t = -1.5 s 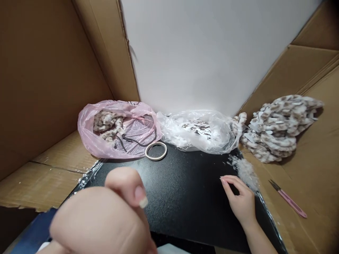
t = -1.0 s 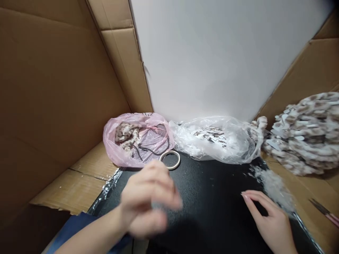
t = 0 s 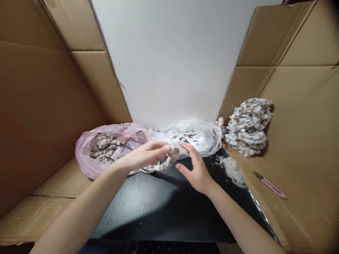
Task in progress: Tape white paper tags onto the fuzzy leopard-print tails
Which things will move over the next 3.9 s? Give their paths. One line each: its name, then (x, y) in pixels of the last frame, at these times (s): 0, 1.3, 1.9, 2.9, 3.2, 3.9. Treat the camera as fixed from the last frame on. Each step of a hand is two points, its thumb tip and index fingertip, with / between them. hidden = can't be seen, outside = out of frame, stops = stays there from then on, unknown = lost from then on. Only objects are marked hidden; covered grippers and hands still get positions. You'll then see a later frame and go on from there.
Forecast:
fuzzy leopard-print tail: (167, 162) (173, 168) (163, 156) (160, 167) (175, 165) (182, 167)
left hand: (170, 144)/(166, 154) (166, 167)/(165, 173) (138, 148)/(132, 160) (137, 151)/(140, 152) (182, 169)/(180, 170) (184, 168)/(182, 174)
right hand: (180, 163)/(179, 150) (169, 180)/(171, 164) (184, 162)/(183, 163) (186, 165)/(188, 168) (176, 173)/(177, 158) (185, 163)/(187, 159)

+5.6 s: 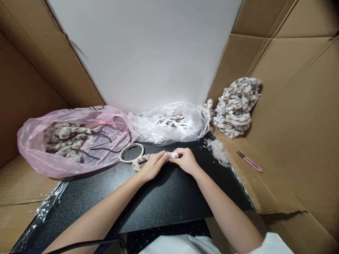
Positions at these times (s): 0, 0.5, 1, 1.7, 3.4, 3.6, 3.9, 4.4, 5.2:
fuzzy leopard-print tail: (140, 162) (138, 162) (139, 162) (138, 162) (145, 175) (146, 176) (147, 176) (147, 155) (102, 135)
left hand: (169, 154)/(165, 163) (167, 153)/(163, 162) (169, 155)/(165, 164) (167, 153)/(164, 161) (165, 148)/(162, 156) (165, 148)/(162, 156) (165, 148)/(161, 155) (147, 131)/(147, 136) outside
right hand: (165, 159)/(170, 160) (170, 155)/(169, 154) (167, 159)/(167, 157) (168, 156)/(168, 153) unknown

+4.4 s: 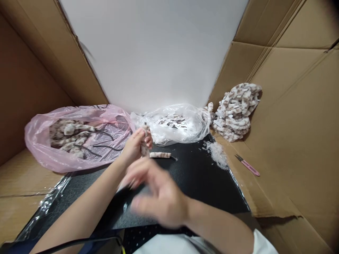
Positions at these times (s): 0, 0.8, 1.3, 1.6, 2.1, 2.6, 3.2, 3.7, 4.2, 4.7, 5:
fuzzy leopard-print tail: (148, 153) (107, 133) (121, 173) (126, 172) (149, 170) (139, 181) (139, 184) (140, 184) (141, 186) (143, 185) (144, 185)
white paper tag: hidden hidden hidden hidden hidden hidden hidden (184, 120) (168, 154) (171, 153) (169, 160)
left hand: (149, 131)/(149, 136) (10, 76)/(13, 97) (111, 139)/(104, 145) (129, 146)/(126, 154) (164, 154)/(165, 158) (163, 156)/(163, 159) (161, 154)/(160, 159) (163, 155)/(161, 161) (164, 157)/(162, 163) stops
right hand: (139, 174)/(137, 160) (170, 147)/(169, 153) (179, 165)/(176, 165) (179, 166)/(178, 164) (177, 145)/(172, 139) (171, 124)/(174, 121) (183, 119)/(182, 121) (181, 116)/(184, 119) (169, 157)/(172, 158) (173, 155)/(176, 157) (170, 161)/(173, 162)

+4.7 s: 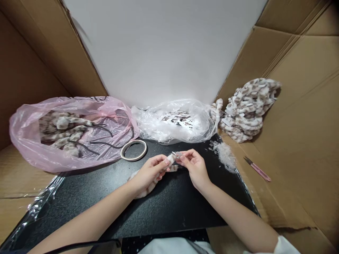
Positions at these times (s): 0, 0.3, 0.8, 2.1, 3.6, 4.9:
fuzzy leopard-print tail: (146, 190) (147, 191) (145, 192) (142, 171) (144, 193) (141, 168)
roll of tape: (133, 150) (133, 150) (133, 150) (133, 150) (133, 150) (178, 162)
white paper tag: (177, 155) (175, 163) (175, 168) hidden (173, 175) (155, 166)
left hand: (171, 160)/(168, 165) (171, 161)/(168, 167) (171, 161)/(167, 168) (170, 165)/(170, 176) (171, 169)/(166, 170) (169, 173)/(171, 176)
right hand: (180, 157)/(183, 159) (176, 164)/(179, 165) (182, 162)/(180, 160) (175, 166)/(180, 164) (172, 166)/(168, 167) (189, 152)/(186, 158)

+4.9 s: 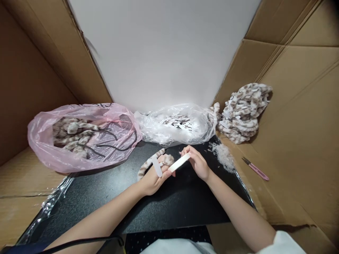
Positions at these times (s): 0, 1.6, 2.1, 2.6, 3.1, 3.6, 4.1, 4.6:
fuzzy leopard-print tail: (144, 168) (152, 163) (151, 163) (149, 165) (149, 165) (149, 165) (147, 165) (146, 166)
roll of tape: (179, 162) (180, 162) (176, 161) (174, 162) (175, 162) (174, 161) stops
right hand: (189, 153)/(186, 158) (189, 154)/(182, 153) (177, 166)/(183, 160) (177, 165)/(181, 162) (176, 166)/(183, 160) (177, 167)/(183, 160) (178, 167)/(185, 159) (180, 164)/(186, 161)

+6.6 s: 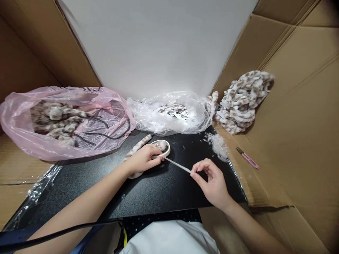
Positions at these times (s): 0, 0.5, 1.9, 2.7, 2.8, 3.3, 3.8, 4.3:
fuzzy leopard-print tail: (132, 152) (131, 154) (125, 154) (129, 163) (130, 163) (132, 163) (133, 162) (142, 174)
strip of translucent tape: (178, 165) (180, 160) (205, 125) (201, 129) (192, 133) (190, 131) (186, 174) (185, 145)
left hand: (163, 158)/(162, 163) (164, 157)/(161, 164) (168, 155)/(167, 154) (170, 165)/(152, 174) (170, 164)/(153, 174) (173, 155)/(169, 155) (171, 148)/(164, 152) (168, 148)/(161, 151)
right hand: (192, 173)/(199, 175) (208, 146)/(209, 148) (185, 145)/(198, 121) (174, 155)/(194, 128) (169, 166)/(188, 132) (172, 157)/(185, 131) (179, 153)/(179, 159) (181, 155)/(189, 144)

